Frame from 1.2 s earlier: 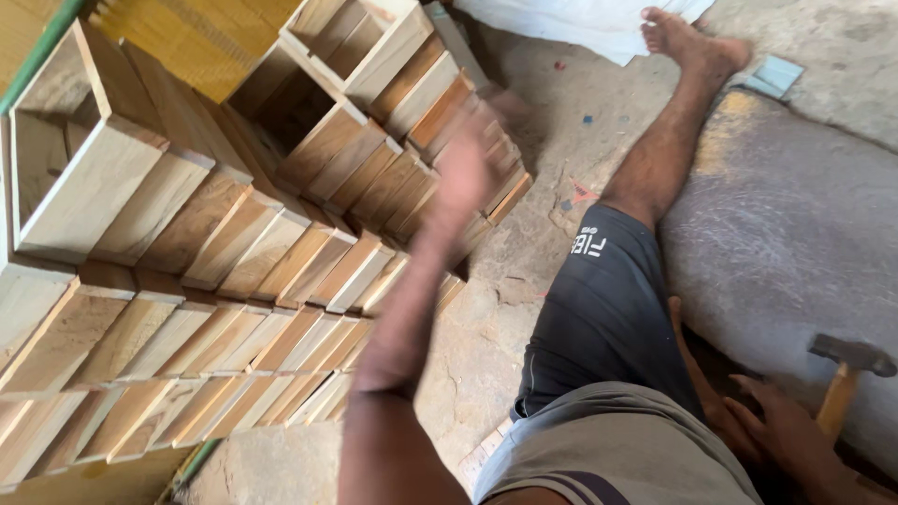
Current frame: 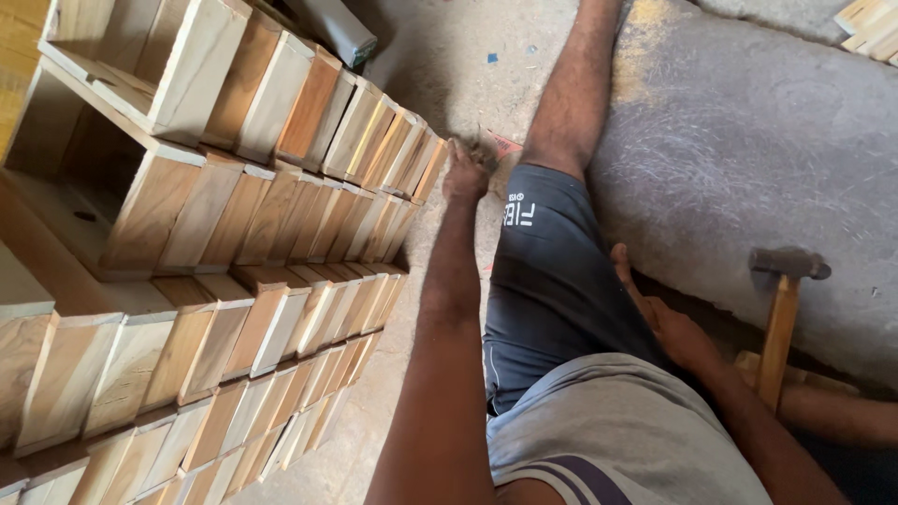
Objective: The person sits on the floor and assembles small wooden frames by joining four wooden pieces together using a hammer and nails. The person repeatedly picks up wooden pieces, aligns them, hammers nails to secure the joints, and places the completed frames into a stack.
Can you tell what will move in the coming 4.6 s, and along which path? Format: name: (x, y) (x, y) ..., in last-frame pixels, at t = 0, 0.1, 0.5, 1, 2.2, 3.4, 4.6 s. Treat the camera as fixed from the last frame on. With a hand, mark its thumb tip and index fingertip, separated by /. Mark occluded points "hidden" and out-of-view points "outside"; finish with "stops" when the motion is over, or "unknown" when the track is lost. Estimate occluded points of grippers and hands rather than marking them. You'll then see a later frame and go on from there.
left hand: (483, 162)/(457, 140) (481, 168)/(457, 145) (475, 170)/(452, 145) (462, 177)/(447, 166) (401, 161)/(389, 153) (327, 120)/(315, 110) (574, 228)/(565, 190)

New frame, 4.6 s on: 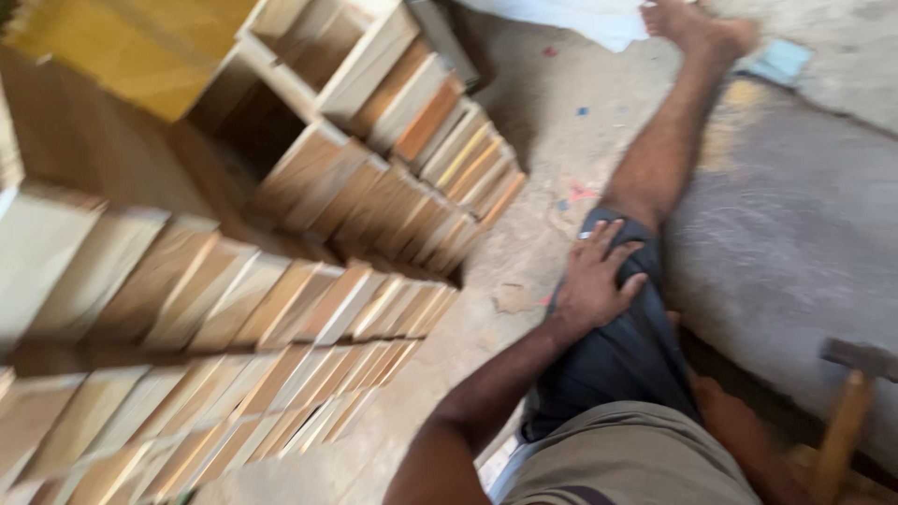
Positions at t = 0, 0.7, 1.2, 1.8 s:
left hand: (638, 282)/(634, 245) (629, 302)/(628, 272) (620, 298)/(614, 272) (648, 272)/(636, 218)
right hand: (679, 391)/(688, 381) (643, 401)/(645, 372) (655, 421)/(663, 404) (688, 424)/(688, 418)

